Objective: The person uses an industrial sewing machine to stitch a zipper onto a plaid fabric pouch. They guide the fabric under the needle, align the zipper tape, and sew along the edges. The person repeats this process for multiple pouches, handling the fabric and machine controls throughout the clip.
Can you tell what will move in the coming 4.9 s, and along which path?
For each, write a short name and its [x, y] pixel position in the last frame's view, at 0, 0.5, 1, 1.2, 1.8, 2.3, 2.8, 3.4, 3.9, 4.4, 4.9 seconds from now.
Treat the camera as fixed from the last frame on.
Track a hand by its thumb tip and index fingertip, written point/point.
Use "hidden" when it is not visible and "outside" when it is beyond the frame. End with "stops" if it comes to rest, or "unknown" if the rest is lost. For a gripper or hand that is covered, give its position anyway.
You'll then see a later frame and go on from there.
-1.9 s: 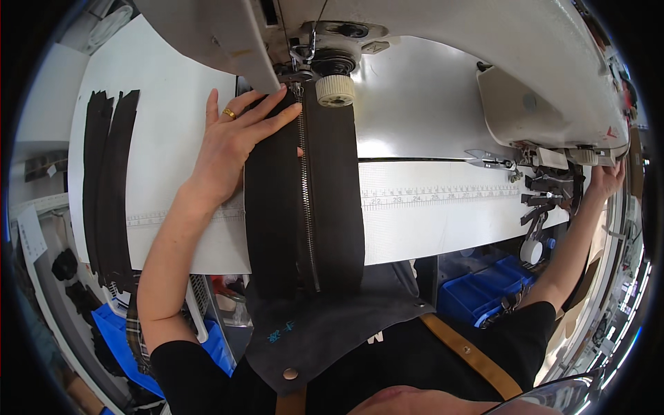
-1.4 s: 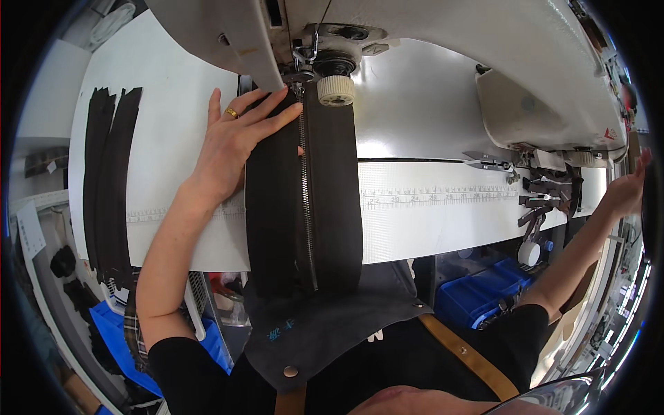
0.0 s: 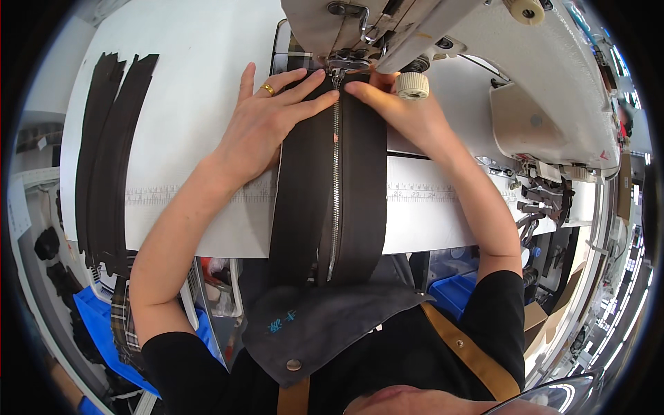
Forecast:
left hand: [305, 127]/[331, 93] [299, 126]/[323, 113] [297, 131]/[323, 113] [298, 133]/[324, 111] [294, 107]/[323, 95] [289, 106]/[325, 91] [278, 178]/[272, 115] [293, 245]/[309, 227] [291, 247]/[310, 230] [289, 246]/[293, 239] [301, 238]/[324, 218]
right hand: [352, 82]/[353, 84] [346, 87]/[345, 75] [340, 85]/[339, 79] [342, 85]/[342, 80] [350, 76]/[354, 69] [374, 102]/[344, 76] [391, 150]/[390, 129] [360, 244]/[342, 208] [382, 255]/[349, 237] [348, 238]/[338, 209] [343, 261]/[334, 235]

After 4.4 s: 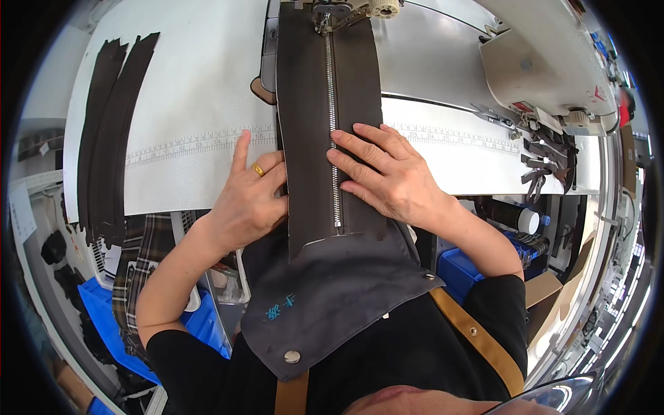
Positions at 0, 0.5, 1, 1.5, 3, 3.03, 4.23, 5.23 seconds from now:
plaid panel with zipper and dark lining: [332, 119] [330, 119] [329, 121] [331, 113] [327, 74] [327, 72] [326, 71] [329, 52]
left hand: [287, 202]/[291, 193] [297, 181]/[318, 154] [294, 184]/[316, 171] [292, 147]/[309, 128] [302, 82]/[314, 60] [303, 82]/[313, 59] [301, 65]/[310, 48] [306, 42]/[309, 39]
right hand: [347, 186]/[334, 153] [344, 213]/[332, 183] [347, 218]/[334, 194] [349, 213]/[327, 184] [356, 157]/[329, 130] [356, 153]/[329, 126] [347, 46]/[342, 45] [315, 93]/[316, 81]

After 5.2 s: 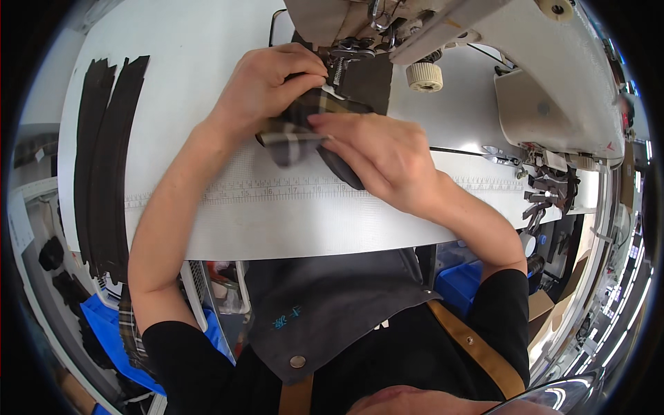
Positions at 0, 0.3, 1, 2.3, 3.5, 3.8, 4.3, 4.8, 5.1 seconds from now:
plaid panel with zipper and dark lining: [342, 93] [338, 104] [331, 119] [333, 110] [300, 76] [272, 134] [261, 155] [257, 159] [278, 156]
metal thread snips: [502, 159] [502, 159] [502, 159] [502, 159] [496, 150] [472, 162] [364, 144] [490, 145] [490, 145]
left hand: [316, 77]/[319, 71] [324, 74]/[321, 71] [308, 93]/[325, 82] [302, 73]/[320, 69] [301, 91]/[307, 83] [301, 197]/[298, 195] [299, 248]/[299, 249] [142, 164]/[155, 137] [238, 105]/[223, 118]
right hand: [328, 145]/[330, 134] [344, 163]/[342, 153] [362, 136]/[346, 119] [379, 91]/[342, 72] [507, 161]/[509, 148] [464, 172]/[473, 156] [374, 160]/[379, 146] [359, 194]/[340, 154] [331, 230]/[305, 192]

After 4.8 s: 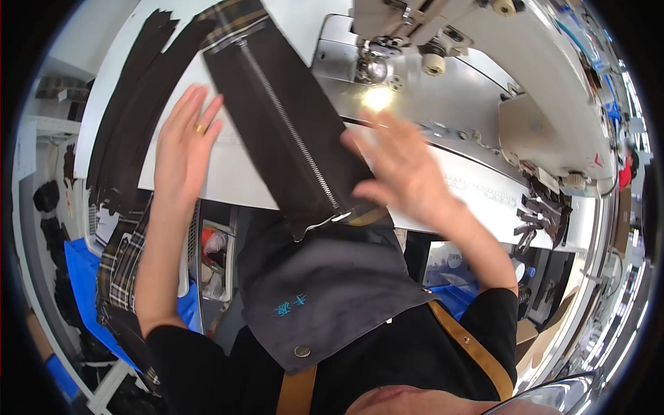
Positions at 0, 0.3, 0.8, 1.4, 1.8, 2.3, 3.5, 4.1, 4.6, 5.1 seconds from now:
plaid panel with zipper and dark lining: [288, 124] [307, 126] [116, 325] [125, 336] [125, 336] [125, 336] hidden hidden hidden hidden
plaid panel with slot opening: hidden hidden [147, 241] [147, 239] [191, 212] [309, 126] [355, 140] [339, 135] [340, 136] [361, 128]
brown metal-toothed zipper: hidden hidden hidden hidden hidden hidden hidden hidden [544, 203] [520, 220]
left hand: [192, 96]/[205, 84] [288, 74]/[270, 83] [99, 340]/[94, 337] [145, 222]/[140, 218] [165, 237]/[137, 237] outside [353, 111]/[357, 86] [329, 101]/[341, 80] [329, 97]/[342, 78] [402, 200]/[424, 176]
right hand: [368, 176]/[360, 133] [337, 205]/[322, 162] [360, 173]/[347, 138] [471, 152]/[475, 135] [353, 198]/[353, 142] [355, 166]/[355, 122] [400, 84]/[406, 80] [487, 194]/[489, 185] [551, 210]/[552, 206] [518, 237]/[515, 226]

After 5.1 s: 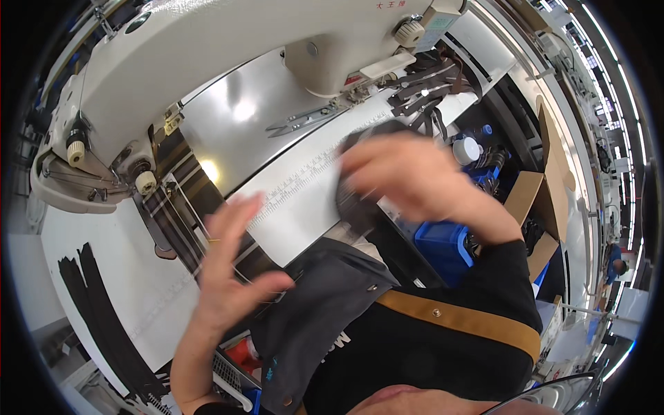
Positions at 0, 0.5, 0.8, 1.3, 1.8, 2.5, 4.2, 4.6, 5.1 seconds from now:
plaid panel with slot opening: [202, 223] [202, 223] [202, 223] [210, 237] [215, 236] [214, 231] hidden [209, 224] [209, 227]
brown metal-toothed zipper: [358, 156] [208, 247] [226, 262] [216, 237] [217, 236] [217, 234] hidden [226, 228] [224, 230]
dark brown lining strip: hidden hidden hidden hidden hidden hidden [106, 328] [104, 343] [105, 337]
left hand: [258, 252]/[253, 218] [258, 310]/[272, 293] [251, 310]/[270, 296] [171, 214]/[168, 203] [176, 209]/[172, 193] [179, 212]/[176, 195] [87, 266]/[87, 275] [72, 282]/[73, 290] [66, 306]/[59, 301]
right hand: [378, 168]/[356, 169] [237, 261]/[205, 257] [228, 220]/[199, 218] [200, 194]/[186, 192] [201, 199]/[187, 197] [204, 194]/[186, 191] unknown

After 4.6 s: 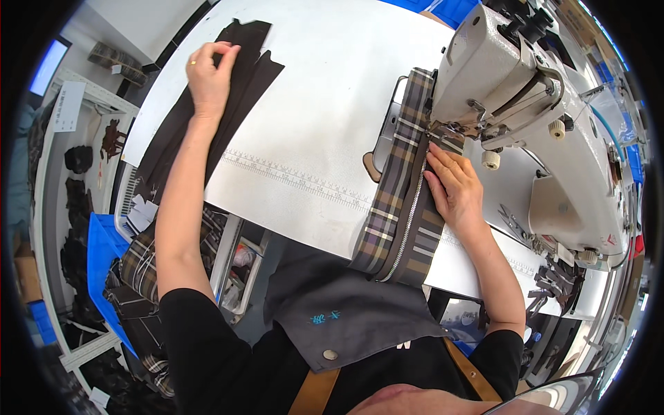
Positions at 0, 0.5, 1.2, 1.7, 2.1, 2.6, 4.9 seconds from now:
plaid panel with slot opening: [405, 192] [403, 193] [406, 199] [417, 214] [418, 211] stops
dark brown lining strip: [187, 114] [200, 114] [330, 212] [379, 208] [380, 205] [378, 205] [374, 202]
left hand: [238, 48]/[229, 51] [210, 49]/[210, 37] [329, 166]/[351, 152] [397, 156]/[422, 147] [395, 154]/[420, 149] [395, 152]/[420, 145] [386, 150]/[420, 145]
right hand: [430, 173]/[432, 156] [428, 172]/[431, 155] [426, 172]/[430, 157] [424, 174]/[429, 156] [425, 177]/[428, 156] [423, 178]/[429, 157] [461, 181]/[457, 157]

